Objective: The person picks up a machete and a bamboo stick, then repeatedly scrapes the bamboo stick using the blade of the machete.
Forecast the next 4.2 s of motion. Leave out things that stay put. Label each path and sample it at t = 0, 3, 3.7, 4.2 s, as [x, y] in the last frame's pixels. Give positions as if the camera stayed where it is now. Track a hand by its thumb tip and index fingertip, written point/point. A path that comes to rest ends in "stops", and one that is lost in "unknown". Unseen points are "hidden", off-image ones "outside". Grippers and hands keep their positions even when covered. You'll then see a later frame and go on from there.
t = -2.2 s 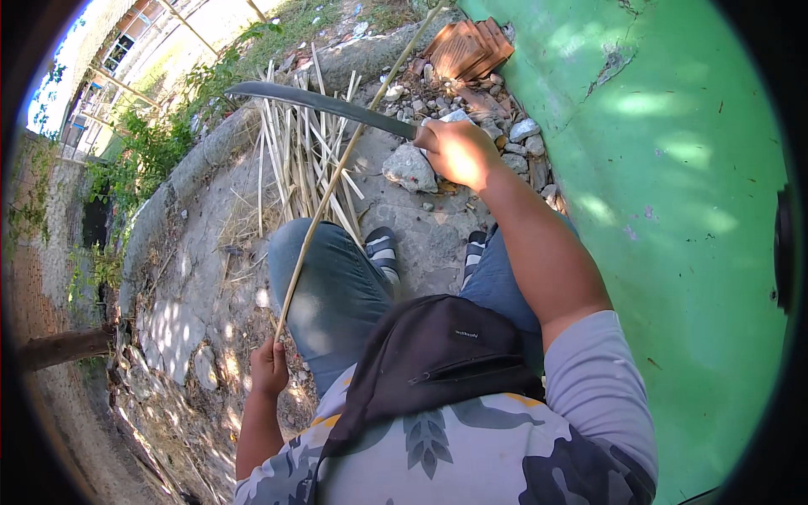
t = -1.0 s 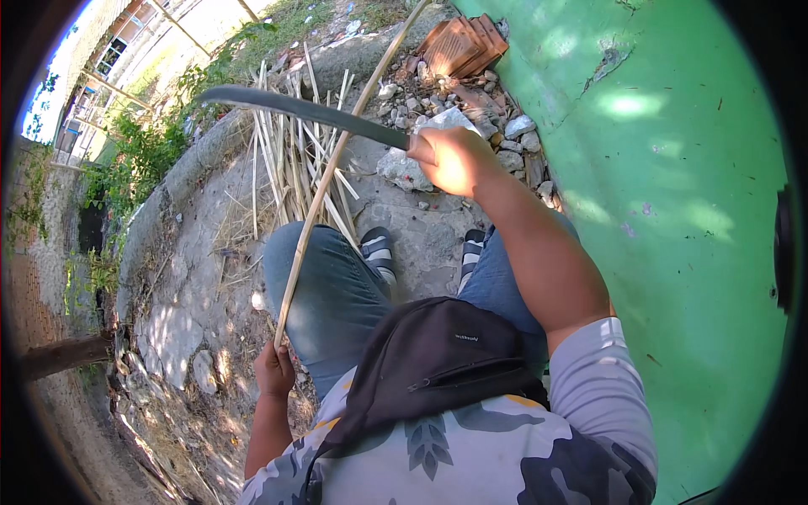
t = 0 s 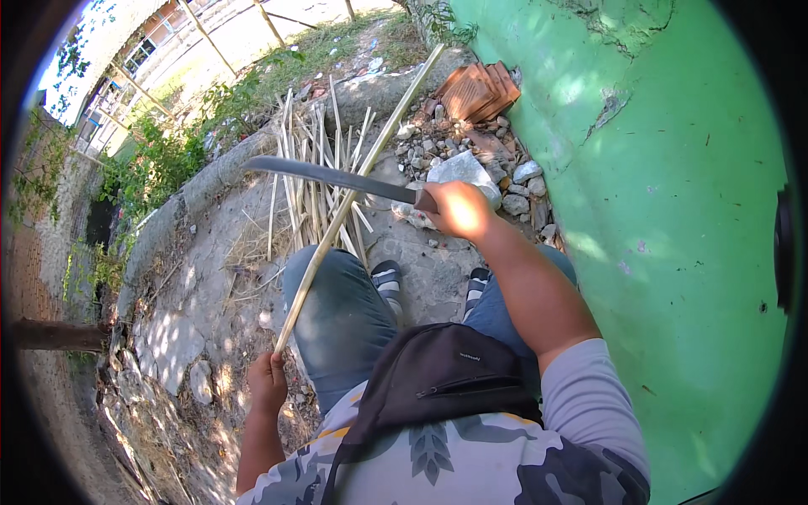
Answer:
machete with wooden handle: [353, 182] [345, 171] [347, 170] [335, 179]
long thin bamboo stick: [350, 197] [363, 258] [365, 256] [358, 254]
right hand: [427, 212]/[430, 202] [416, 225]/[409, 201] [416, 225]/[409, 201] [410, 225]/[400, 199]

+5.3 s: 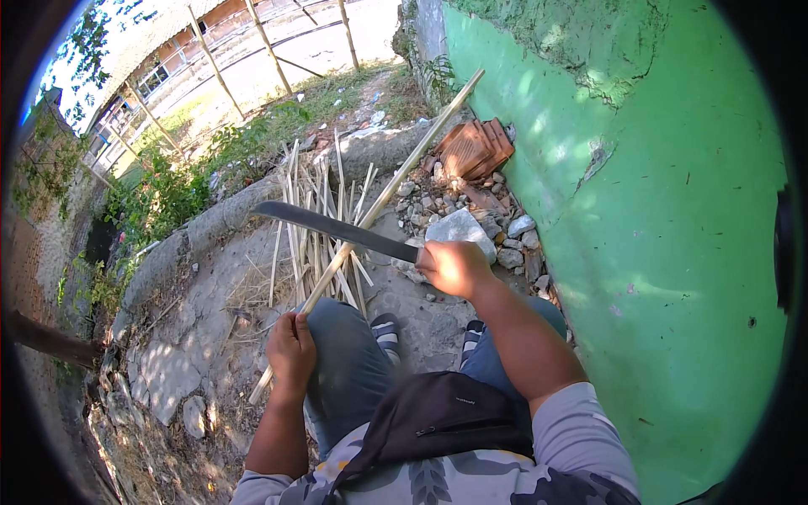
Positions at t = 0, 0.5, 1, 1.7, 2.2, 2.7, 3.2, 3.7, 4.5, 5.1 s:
machete with wooden handle: [353, 235] [354, 250] [372, 197] [361, 228] [373, 205] [350, 231] [361, 214] [368, 200] [355, 226] [347, 242]
long thin bamboo stick: [362, 227] [372, 245] [371, 225] [371, 237] [374, 240] [364, 227] [359, 226] [370, 232] [377, 231] [380, 227]
right hand: [422, 262]/[433, 257] [426, 266]/[436, 260] [441, 239]/[453, 237] [428, 262]/[436, 258] [431, 252]/[438, 247] [418, 270]/[421, 260] [428, 261]/[432, 254] [433, 254]/[436, 250] [425, 259]/[431, 252] [418, 261]/[429, 257]

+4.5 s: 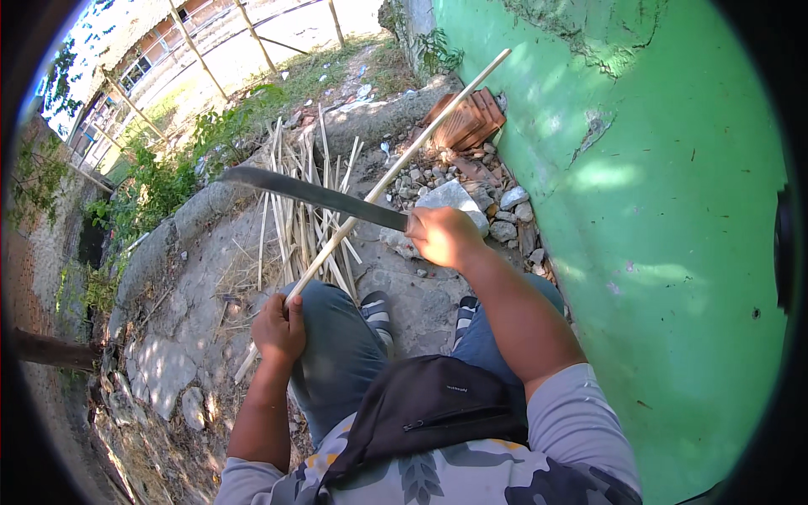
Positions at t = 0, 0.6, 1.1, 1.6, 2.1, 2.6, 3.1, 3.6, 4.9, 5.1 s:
machete with wooden handle: [338, 202] [331, 220] [363, 168] [373, 164] [373, 160] [346, 207] [329, 251] [327, 250] [359, 195] [356, 188]
long thin bamboo stick: [362, 207] [365, 202] [349, 196] [344, 210] [362, 228] [360, 223] [356, 209] [339, 213] [365, 251] [370, 242]
left hand: [298, 296]/[287, 307] [296, 296]/[287, 307] [280, 322]/[279, 339] [285, 320]/[282, 337] [291, 323]/[283, 334] [290, 323]/[282, 339] [284, 325]/[283, 339] [277, 321]/[281, 336] [284, 332]/[277, 345] [286, 330]/[279, 347]
right hand: [415, 235]/[421, 227] [407, 237]/[418, 233] [434, 225]/[438, 214] [423, 230]/[428, 225] [423, 225]/[430, 224] [422, 240]/[428, 234] [419, 253]/[424, 242] [416, 254]/[416, 244] [423, 234]/[424, 231] [418, 229]/[428, 228]

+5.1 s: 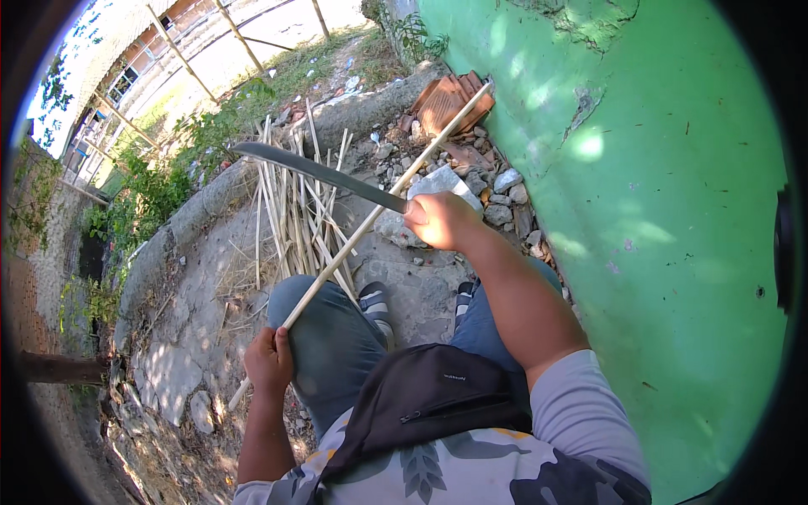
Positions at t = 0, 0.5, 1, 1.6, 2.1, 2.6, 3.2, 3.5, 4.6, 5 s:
machete with wooden handle: [341, 181] [367, 146] [394, 121] [429, 95] [348, 194] [325, 251] [316, 282] [368, 118] [342, 164] [315, 264]
long thin bamboo stick: [360, 234] [352, 227] [350, 226] [355, 221] [353, 219] [346, 221] [337, 218] [337, 210] [329, 207] [337, 218]
right hand: [407, 217]/[416, 215] [422, 208]/[428, 204] [425, 197]/[433, 196] [441, 180]/[448, 177] [426, 218]/[439, 211] [408, 233]/[412, 227] [398, 256]/[393, 248] [421, 200]/[426, 194] [404, 217]/[416, 211] [397, 254]/[397, 244]

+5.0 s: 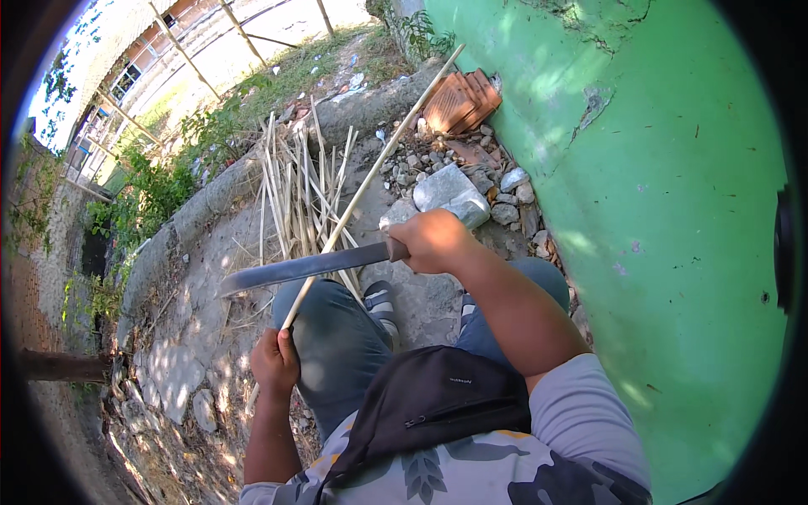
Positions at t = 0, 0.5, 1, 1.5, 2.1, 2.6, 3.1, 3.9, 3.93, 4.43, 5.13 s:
machete with wooden handle: [323, 263] [325, 285] [323, 245] [341, 165] [367, 136] [356, 144] [304, 210] [304, 247] [307, 256] [328, 166] [308, 201]
long thin bamboo stick: [346, 216] [350, 216] [350, 216] [336, 205] [327, 190] [336, 207] [290, 174] [350, 190] [350, 198] [348, 185] [326, 201]
left hand: [284, 328]/[285, 342] [284, 326]/[283, 344] [284, 327]/[282, 345] [279, 334]/[281, 348] [284, 334]/[281, 345] [282, 336]/[280, 335] [285, 335]/[281, 325] [295, 319]/[298, 325] [298, 319]/[299, 324] [297, 317]/[299, 323] [253, 345]/[259, 359]
right hand: [407, 253]/[407, 244] [405, 265]/[409, 255] [409, 247]/[413, 235] [412, 220]/[423, 213] [433, 205]/[442, 195] [413, 204]/[423, 192] [392, 240]/[413, 218] [383, 253]/[397, 231] [379, 261]/[393, 238] [402, 215]/[427, 203] [395, 222]/[419, 205]

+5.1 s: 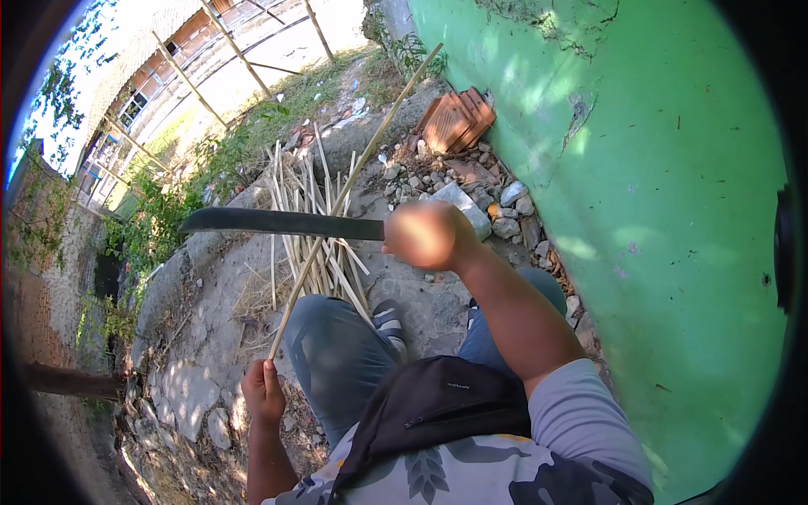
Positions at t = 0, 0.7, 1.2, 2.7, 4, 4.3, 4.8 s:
machete with wooden handle: [309, 225] [347, 171] [318, 228] [400, 115] [490, 114] [485, 111] [370, 135]
long thin bamboo stick: [328, 225] [337, 240] [321, 233] [326, 215] [437, 138] [283, 85] [335, 187]
left hand: [264, 360]/[270, 374] [258, 356]/[261, 372] [251, 356]/[255, 374] [327, 220]/[312, 214] [402, 233]/[403, 240] [287, 179]/[292, 189] [286, 311]/[294, 330]
right hand: [390, 241]/[412, 224] [409, 214]/[431, 207] [389, 243]/[405, 227] [402, 221]/[418, 216] [443, 179]/[453, 179] [465, 157]/[470, 175] [421, 209]/[434, 201]

